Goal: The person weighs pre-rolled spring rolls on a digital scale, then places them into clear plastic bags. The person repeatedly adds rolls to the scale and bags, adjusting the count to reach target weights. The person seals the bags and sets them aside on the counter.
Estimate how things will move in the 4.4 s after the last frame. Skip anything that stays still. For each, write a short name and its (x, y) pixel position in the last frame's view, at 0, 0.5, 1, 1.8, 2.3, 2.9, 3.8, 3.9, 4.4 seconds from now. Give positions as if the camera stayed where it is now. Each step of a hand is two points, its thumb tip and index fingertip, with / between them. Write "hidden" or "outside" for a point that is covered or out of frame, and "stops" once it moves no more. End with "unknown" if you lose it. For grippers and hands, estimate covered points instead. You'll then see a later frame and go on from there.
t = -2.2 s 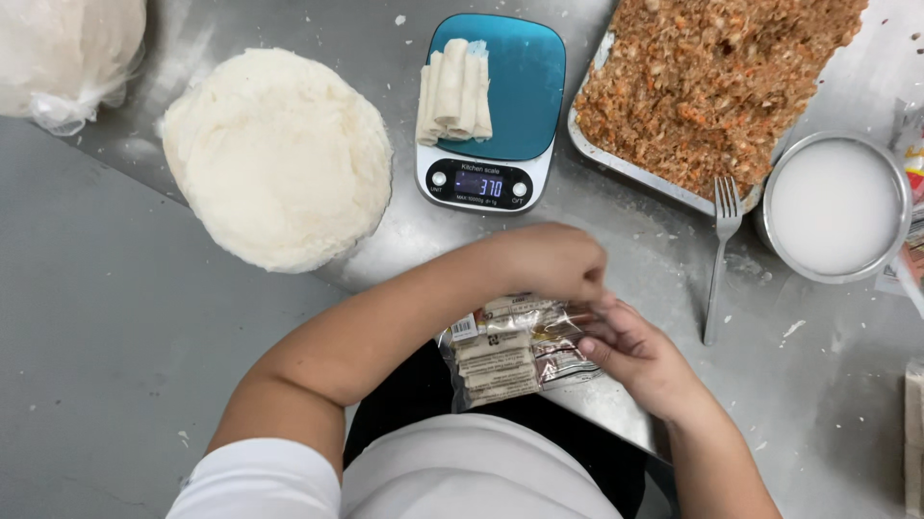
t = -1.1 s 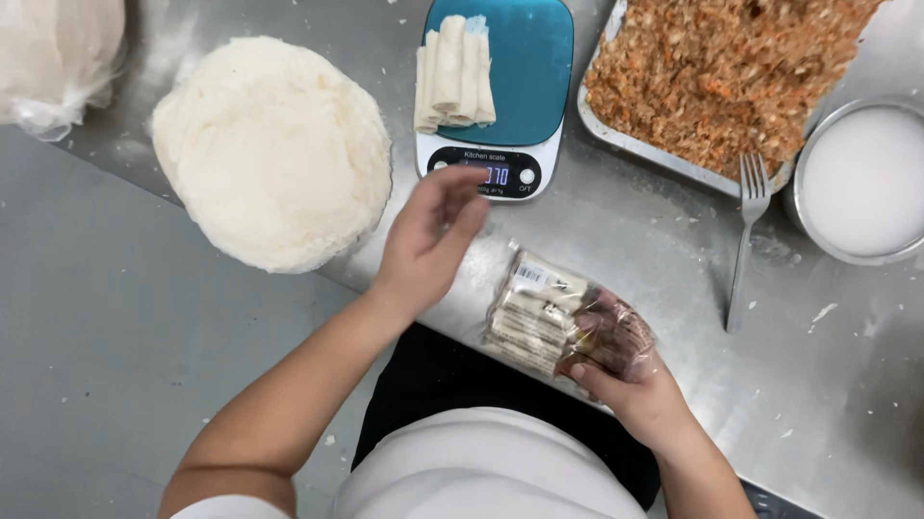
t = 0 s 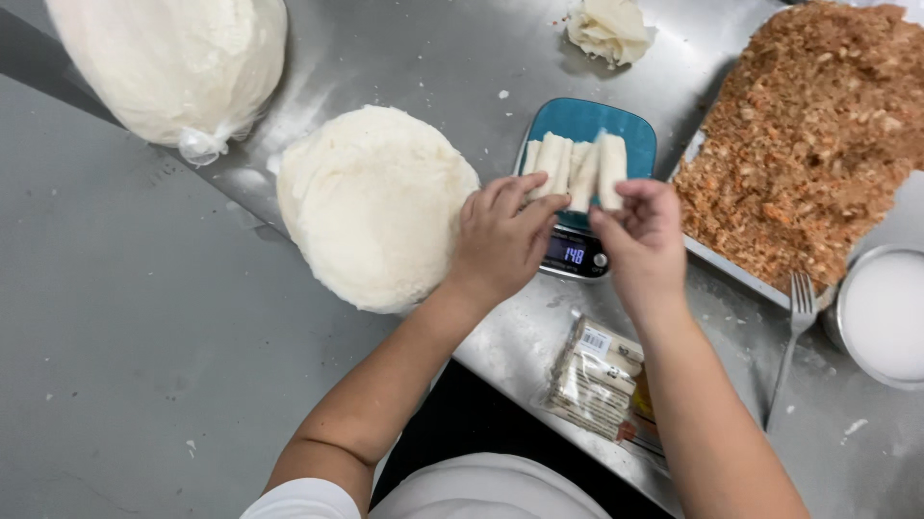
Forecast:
spring roll: (589, 173) (611, 264) (633, 380) (634, 366) (656, 374) (610, 366) (507, 261) (509, 270) (541, 339)
spring roll: (612, 170) (633, 250) (650, 356) (677, 374) (667, 389) (636, 373) (536, 262) (536, 269) (565, 339)
spring roll: (579, 166) (579, 166) (579, 166) (579, 166) (579, 166) (579, 166) (601, 180) (592, 212) (585, 335)
left hand: (550, 221)/(562, 202) (594, 268)/(596, 263) (612, 374)/(623, 355) (635, 384)/(642, 347) (640, 395)/(625, 358) (624, 398)/(625, 365) (555, 274)/(546, 241) (556, 279)/(549, 251) (572, 354)/(579, 331)
right hand: (592, 212)/(620, 187) (641, 268)/(646, 260) (667, 377)/(666, 361) (660, 411)/(684, 363) (665, 424)/(681, 379) (611, 418)/(644, 369) (590, 211)/(608, 195) (587, 244)/(611, 211) (585, 372)/(593, 322)

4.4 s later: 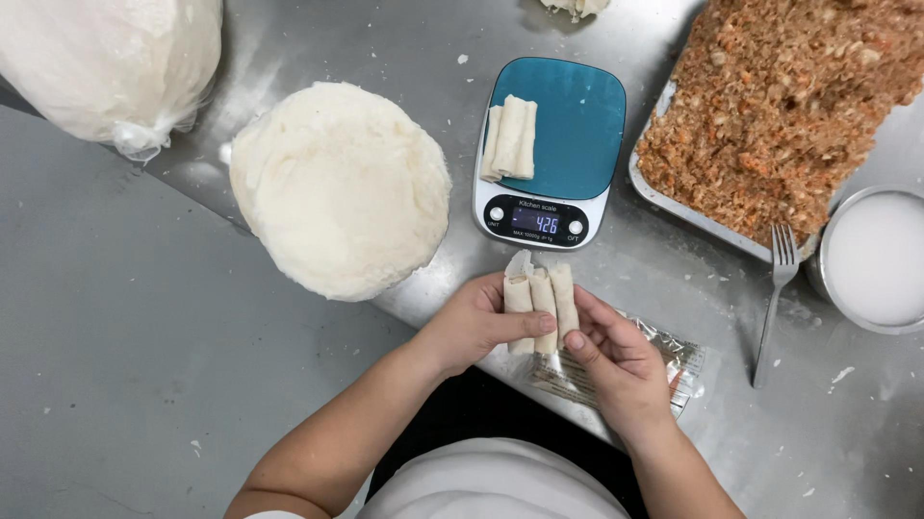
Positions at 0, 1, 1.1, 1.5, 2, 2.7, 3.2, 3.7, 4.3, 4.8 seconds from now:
clear printed plastic bag: (606, 363) (606, 363) (606, 363) (606, 363) (585, 336) (588, 340) (603, 346) (605, 355) (594, 357) (590, 359)
spring roll: (518, 311) (497, 272) (514, 295) (568, 341) (729, 439) (672, 508) (634, 434) (601, 405) hidden hidden
spring roll: (543, 310) (521, 267) (538, 291) (590, 331) (747, 429) (677, 487) (652, 425) (619, 395) hidden hidden
spring roll: (564, 304) (542, 263) (559, 286) (610, 323) (767, 421) (687, 471) (673, 418) (639, 387) hidden hidden
spring roll: (510, 134) (563, 264) (589, 281) (628, 317) (784, 416) (695, 457) (687, 413) (657, 381) hidden hidden
left hand: (552, 324)/(558, 300) (558, 270)/(556, 238) (578, 295)/(577, 265) (630, 324)/(625, 306) (621, 401)/(612, 412) (631, 400)/(608, 407) (569, 416)/(626, 318) (557, 415)/(617, 322) (551, 418)/(614, 325) (581, 442)/(620, 347)
right hand: (569, 341)/(574, 290) (567, 296)/(580, 252) (578, 317)/(602, 264) (593, 369)/(623, 294) (759, 481)/(771, 407) (701, 517)/(680, 446) (658, 468)/(672, 399) (641, 435)/(652, 372) (615, 434)/(620, 373) (663, 428)/(661, 430)

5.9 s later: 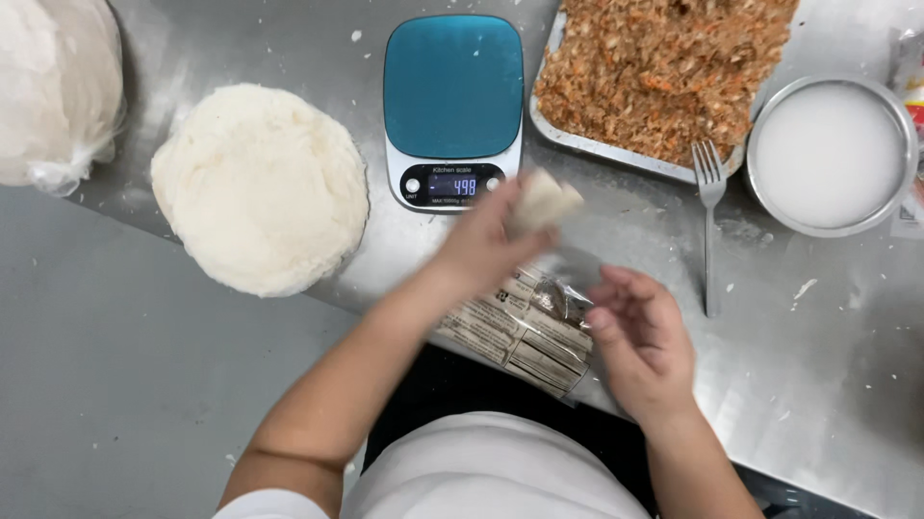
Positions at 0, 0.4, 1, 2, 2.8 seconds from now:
clear printed plastic bag: (520, 320) (520, 320) (529, 311) (536, 331) (876, 454)
pair of spring rolls: (543, 203) (581, 296) (572, 401) (570, 306) hidden
left hand: (545, 232)/(544, 186) (585, 303)/(587, 263) (567, 435)/(559, 372) (523, 390)/(529, 293) (604, 409)/(617, 329)
right hand: (591, 320)/(613, 278) (598, 328)/(615, 280) (580, 434)/(571, 371) (635, 367)/(639, 334) outside

